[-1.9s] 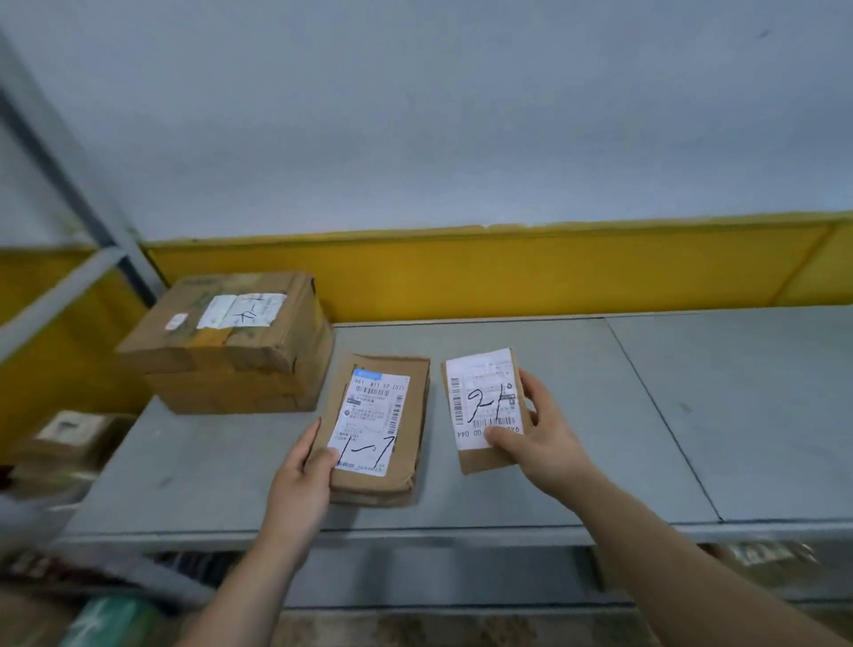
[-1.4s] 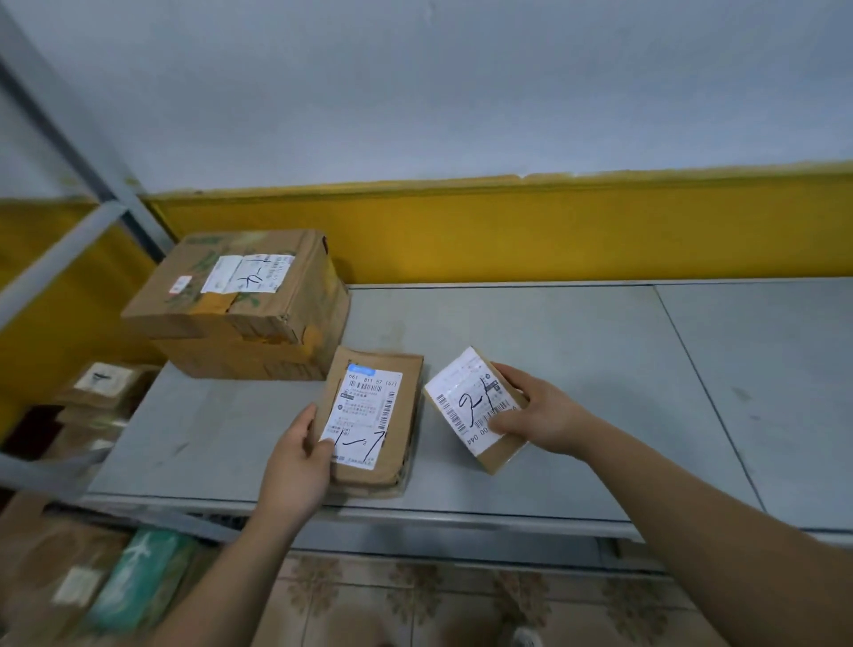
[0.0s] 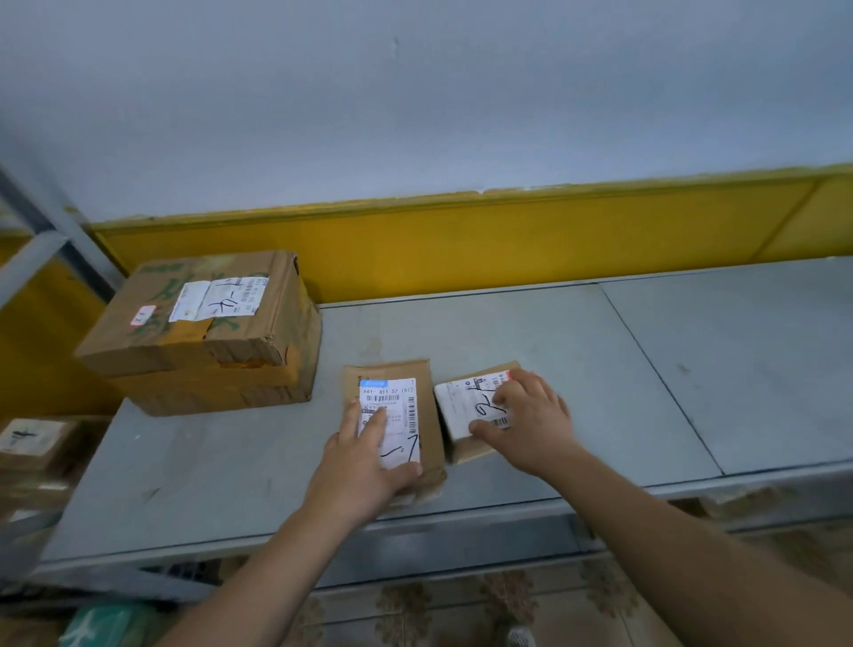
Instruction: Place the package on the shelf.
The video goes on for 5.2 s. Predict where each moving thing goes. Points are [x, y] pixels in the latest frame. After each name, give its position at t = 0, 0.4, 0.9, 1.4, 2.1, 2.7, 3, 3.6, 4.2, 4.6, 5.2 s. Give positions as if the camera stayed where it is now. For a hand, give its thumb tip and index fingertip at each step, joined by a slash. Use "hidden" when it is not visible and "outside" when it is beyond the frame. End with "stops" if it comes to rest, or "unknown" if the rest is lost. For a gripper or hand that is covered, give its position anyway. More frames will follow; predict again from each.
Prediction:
flat cardboard parcel marked 1-7: [393, 427] [413, 434] [411, 494] outside [313, 607] [345, 538] [351, 533] [419, 497] [420, 496] [416, 495] [455, 503]
small cardboard box with white label: [480, 410] [510, 436] [509, 480] [442, 641] [399, 566] [407, 508] [412, 512] [493, 462] [498, 438] [497, 449] [497, 449]
left hand: [420, 459]/[379, 398] [405, 482]/[377, 424] [416, 535]/[372, 486] outside [317, 635]/[292, 603] [341, 552]/[324, 530] [372, 535]/[347, 512] [444, 500]/[424, 473] [446, 502]/[424, 471] [420, 504]/[392, 477] [446, 521]/[432, 494]
right hand: [470, 420]/[492, 394] [509, 449]/[563, 386] [509, 477]/[534, 468] outside/[448, 569] [395, 565]/[413, 539] [406, 501]/[419, 485] [409, 525]/[402, 492] [479, 467]/[493, 445] [476, 439]/[491, 418] [451, 485]/[460, 460] [460, 530]/[477, 492]

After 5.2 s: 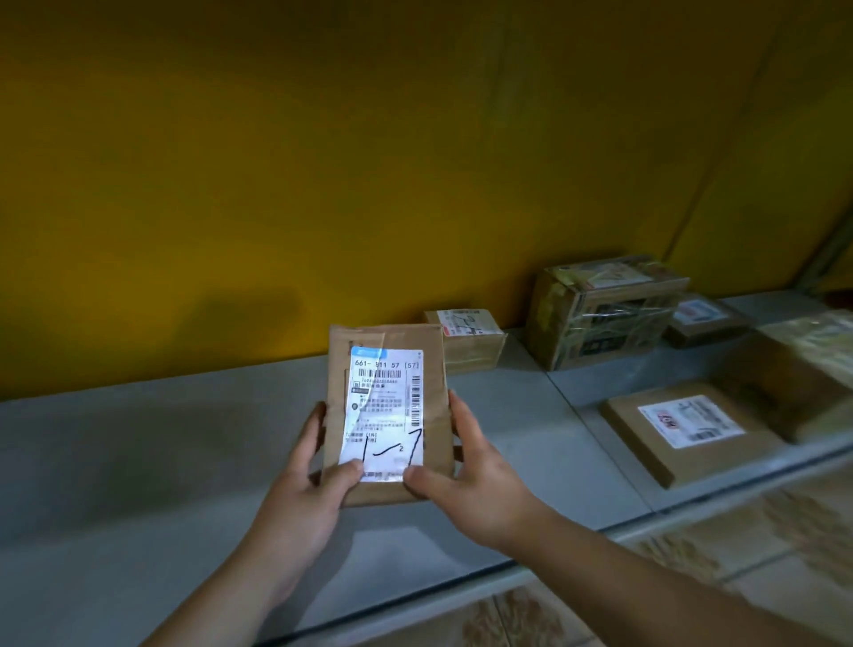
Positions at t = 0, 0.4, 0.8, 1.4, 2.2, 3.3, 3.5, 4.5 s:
flat cardboard parcel marked 1-7: [386, 412] [479, 383] [729, 436] outside hidden outside outside [815, 299]
left hand: [367, 463]/[329, 399] [444, 432]/[423, 358] [656, 453]/[623, 372] outside unknown
right hand: [402, 468]/[436, 385] [504, 481]/[562, 379] [800, 598]/[847, 454] unknown

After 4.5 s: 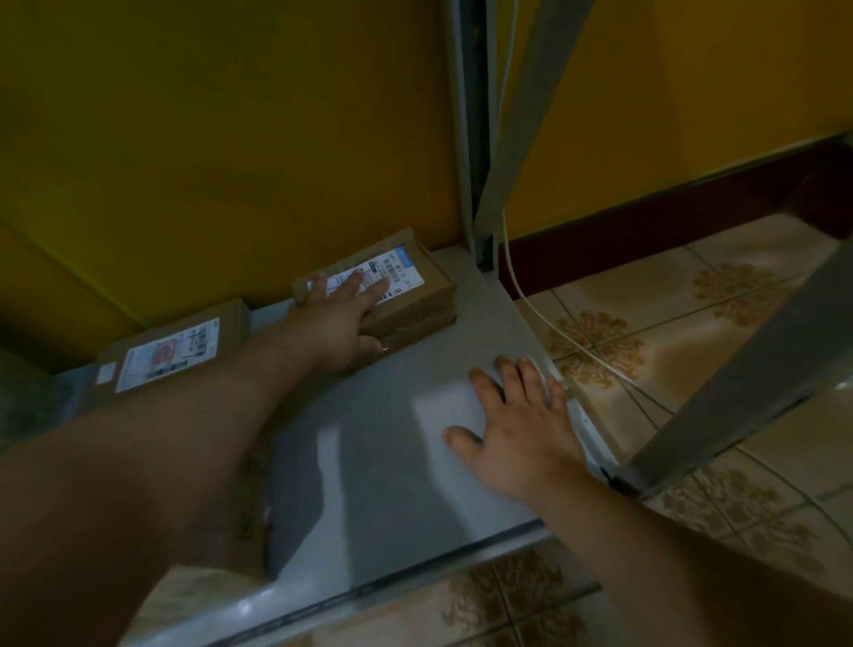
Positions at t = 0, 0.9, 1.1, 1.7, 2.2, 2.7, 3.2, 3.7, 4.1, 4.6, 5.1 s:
left hand: [384, 342]/[383, 271] [255, 395]/[222, 328] [204, 478]/[171, 393] [209, 459]/[175, 388] unknown
right hand: [451, 418]/[474, 358] [449, 421]/[468, 365] [433, 423]/[451, 372] [387, 466]/[412, 405] unknown

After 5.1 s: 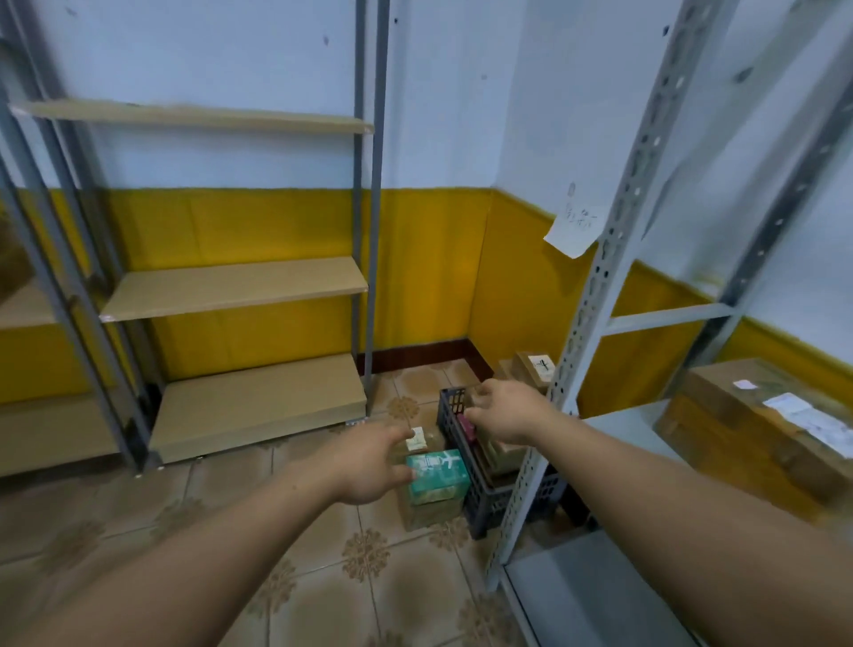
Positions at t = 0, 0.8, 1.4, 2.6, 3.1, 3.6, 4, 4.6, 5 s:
teal box with airplane print: [437, 475] [437, 475] [437, 475] [436, 444] [447, 337] [438, 271] [425, 231] [401, 226] [376, 266]
left hand: [419, 467]/[415, 421] [398, 364]/[403, 355] [410, 374]/[416, 380] [426, 429]/[434, 423] [427, 317]/[445, 311] [430, 241]/[441, 254] [416, 219]/[429, 207] [359, 222]/[397, 203] [364, 267]/[375, 249]
right hand: [462, 406]/[479, 384] [452, 389]/[465, 396] [448, 408]/[462, 425] [440, 447]/[449, 460] [448, 350]/[462, 358] [471, 254]/[463, 274] [435, 222]/[451, 226] [389, 253]/[408, 254] [357, 251]/[392, 266]

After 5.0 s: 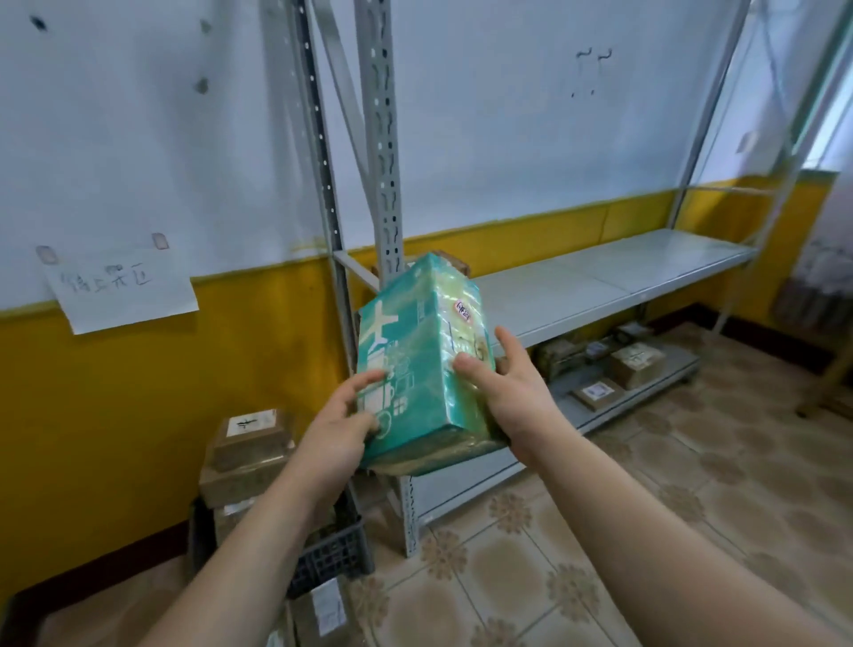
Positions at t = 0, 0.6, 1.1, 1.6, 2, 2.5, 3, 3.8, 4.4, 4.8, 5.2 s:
teal box with airplane print: [426, 367] [740, 342] [779, 334] [795, 311] [783, 298] [664, 336] [595, 359] [560, 405] [532, 405] stops
left hand: [381, 411]/[393, 366] [765, 348]/[730, 333] [792, 341]/[783, 294] [805, 301]/[801, 270] [813, 283]/[802, 261] [715, 324]/[675, 298] [645, 345]/[599, 323] [591, 399]/[565, 376] [544, 406]/[542, 387] [543, 403]/[545, 381] [548, 401]/[548, 382]
right hand: [456, 352]/[488, 318] [802, 330]/[822, 298] [813, 315]/[837, 299] [833, 286]/[844, 282] [833, 267]/[827, 269] [700, 302]/[696, 301] [618, 331]/[618, 331] [582, 383]/[582, 378] [563, 416]/[562, 407] [565, 415]/[565, 402] [565, 415]/[567, 402]

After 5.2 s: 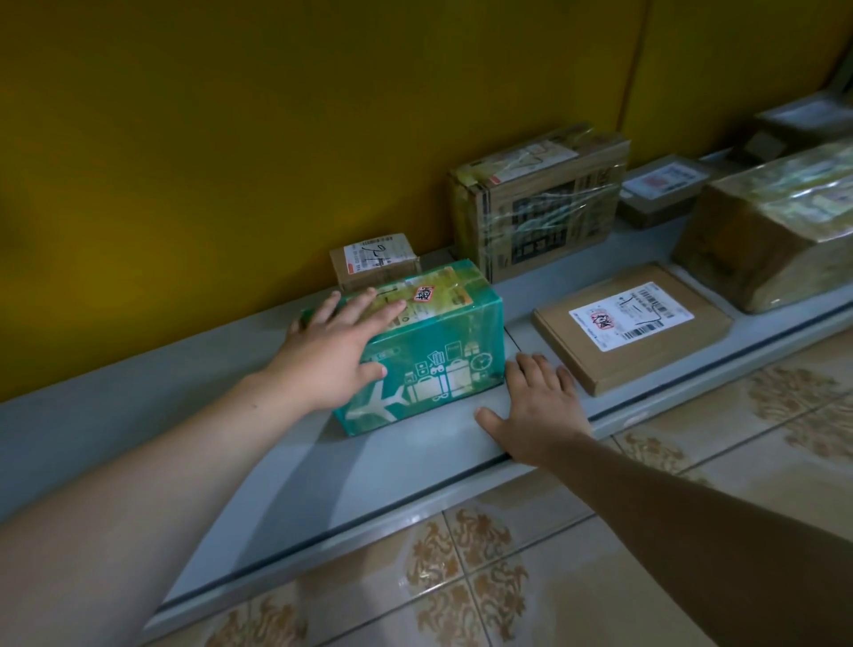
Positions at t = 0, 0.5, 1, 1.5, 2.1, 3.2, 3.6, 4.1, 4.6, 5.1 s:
teal box with airplane print: [414, 347] [421, 348] [408, 370] stops
left hand: [389, 361]/[403, 289] [403, 373]/[400, 281] unknown
right hand: [478, 402]/[508, 351] [485, 436]/[520, 394] unknown

